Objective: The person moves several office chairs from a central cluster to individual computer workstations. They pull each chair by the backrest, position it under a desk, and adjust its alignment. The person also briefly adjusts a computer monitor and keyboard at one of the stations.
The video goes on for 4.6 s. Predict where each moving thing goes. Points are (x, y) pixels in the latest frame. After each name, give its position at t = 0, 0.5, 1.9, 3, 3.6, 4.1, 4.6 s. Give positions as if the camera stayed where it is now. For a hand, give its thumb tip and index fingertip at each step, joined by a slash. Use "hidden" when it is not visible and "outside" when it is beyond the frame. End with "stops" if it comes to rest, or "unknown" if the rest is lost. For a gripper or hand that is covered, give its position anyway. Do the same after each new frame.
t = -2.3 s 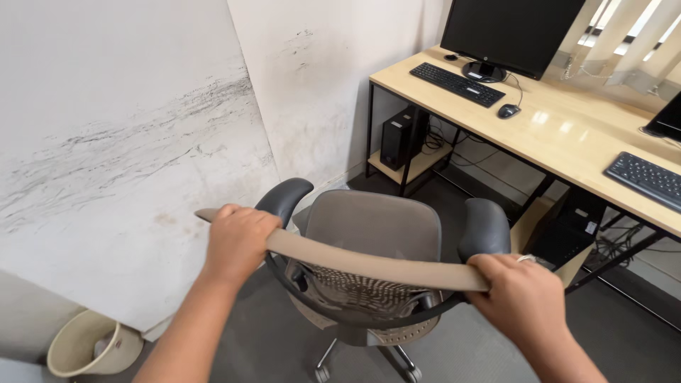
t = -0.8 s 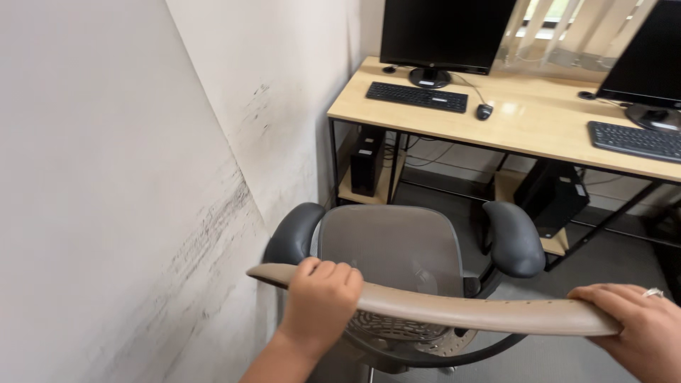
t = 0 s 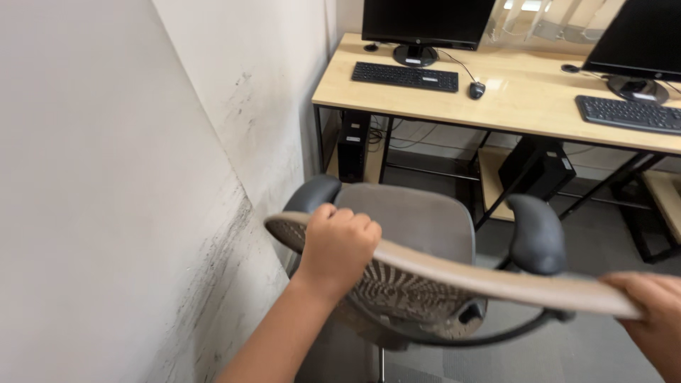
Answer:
beige perforated-back office chair: (410, 266) (423, 237) (424, 237) (419, 251) (396, 241) (382, 234) (478, 234)
left hand: (364, 235)/(365, 243) (353, 183)/(357, 190) (361, 184)/(366, 188) (369, 197)/(366, 188) (294, 189)/(307, 186) (288, 197)/(288, 178) unknown
right hand: (605, 307)/(604, 282) (564, 243)/(565, 233) (566, 227)/(575, 213) (559, 226)/(574, 217) (501, 226)/(507, 212) (515, 244)/(513, 200) (673, 322)/outside

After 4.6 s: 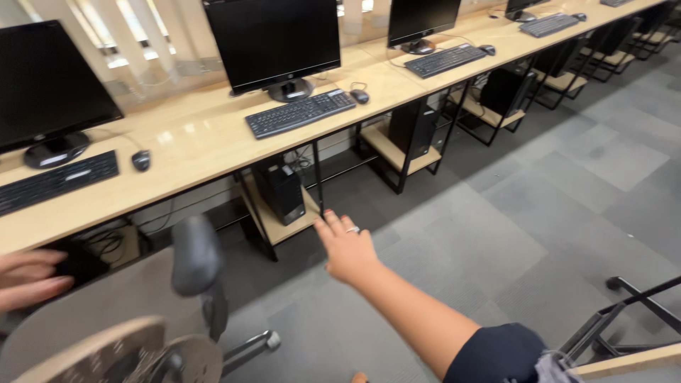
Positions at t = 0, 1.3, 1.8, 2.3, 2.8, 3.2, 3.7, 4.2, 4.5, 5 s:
right hand: (333, 266)/(318, 220) (554, 202)/(565, 187) (587, 167)/(599, 153) (621, 139)/(636, 132) outside outside outside outside outside outside

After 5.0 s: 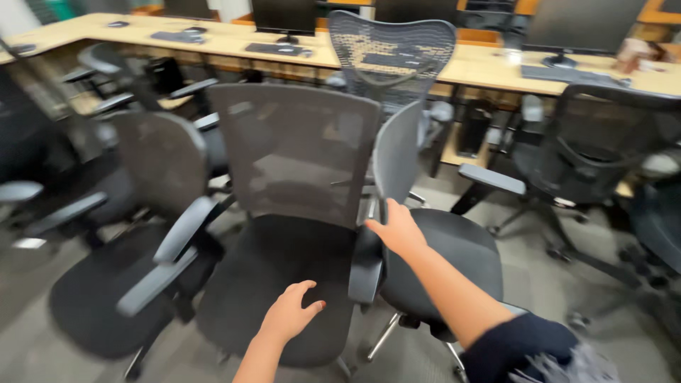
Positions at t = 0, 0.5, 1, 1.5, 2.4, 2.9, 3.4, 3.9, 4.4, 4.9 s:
black mesh-back office chair with grey armrests: (428, 243) (434, 185) (437, 196) (445, 214) (421, 225) (420, 244) (453, 235) (478, 245) (486, 277) (463, 323)
left hand: (324, 305)/(313, 283) (392, 197)/(399, 169) (405, 189)/(424, 165) (421, 182)/(422, 169) (387, 225)/(390, 211) (397, 249)/(398, 234) (451, 238)/(462, 220) (460, 228)/(479, 222) (467, 252)/(487, 260) (433, 280)/(447, 291)
right hand: (370, 224)/(392, 201) (409, 192)/(416, 195) (462, 214)/(468, 212) (480, 232)/(488, 225) (470, 278)/(477, 274) (459, 297)/(469, 288) (516, 277)/(540, 279) (532, 272)/(555, 279) (541, 326)/(564, 338) outside

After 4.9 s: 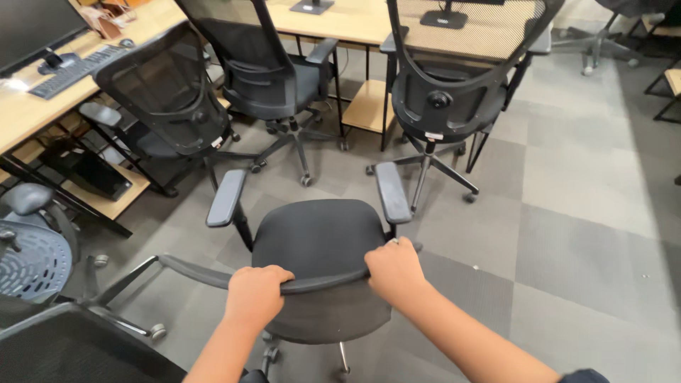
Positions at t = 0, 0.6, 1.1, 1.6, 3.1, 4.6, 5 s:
black mesh-back office chair with grey armrests: (319, 271) (436, 279) (541, 268) (605, 244) (658, 125) (641, 41) (627, 24)
left hand: (276, 290)/(290, 278) (395, 292)/(406, 285) (545, 276)/(551, 271) (571, 221)/(577, 220) (634, 110)/(638, 111) (629, 29)/(630, 32) (626, 21)/(627, 20)
right hand: (376, 277)/(379, 272) (507, 315)/(517, 314) (663, 304)/(677, 304) outside outside outside outside

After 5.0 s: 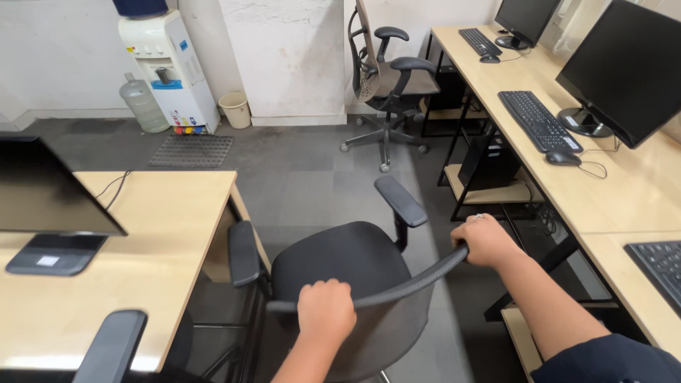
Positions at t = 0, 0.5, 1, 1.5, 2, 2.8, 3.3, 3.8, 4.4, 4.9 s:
black mesh-back office chair with grey armrests: (351, 293) (347, 233) (349, 232) (370, 191) (401, 171) (404, 154) (415, 152) (421, 150) (422, 149) (417, 146)
left hand: (341, 305)/(342, 303) (362, 263)/(362, 264) (349, 283)/(341, 281) (359, 196)/(360, 195) (379, 166)/(381, 162) (387, 130)/(391, 134) (401, 120)/(404, 125) (406, 118)/(411, 123) (405, 119)/(410, 121) (410, 122)/(414, 126)
right hand: (463, 252)/(461, 249) (451, 201)/(441, 194) (451, 237)/(450, 225) (467, 212)/(469, 204) (472, 194)/(474, 192) (435, 182)/(441, 178) (427, 164)/(440, 165) (423, 151)/(443, 162) (421, 151)/(436, 161) (428, 162)/(441, 171)

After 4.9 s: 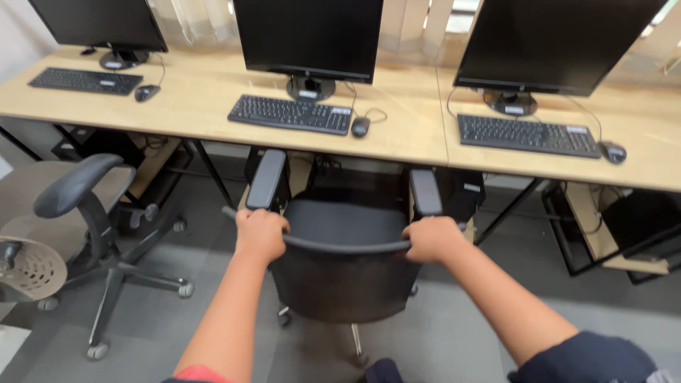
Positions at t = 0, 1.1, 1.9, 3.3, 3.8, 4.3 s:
black mesh-back office chair with grey armrests: (340, 253) (334, 255) (319, 274) (316, 285) stops
left hand: (273, 240)/(284, 238) (274, 246)/(282, 245) (237, 268)/(247, 266) (238, 313)/(249, 303) (228, 282)/(242, 275) (230, 283)/(242, 277)
right hand: (398, 257)/(410, 246) (395, 261)/(411, 246) (368, 287)/(388, 280) (399, 285)/(398, 276) (394, 295)/(397, 284) (398, 288)/(396, 280)

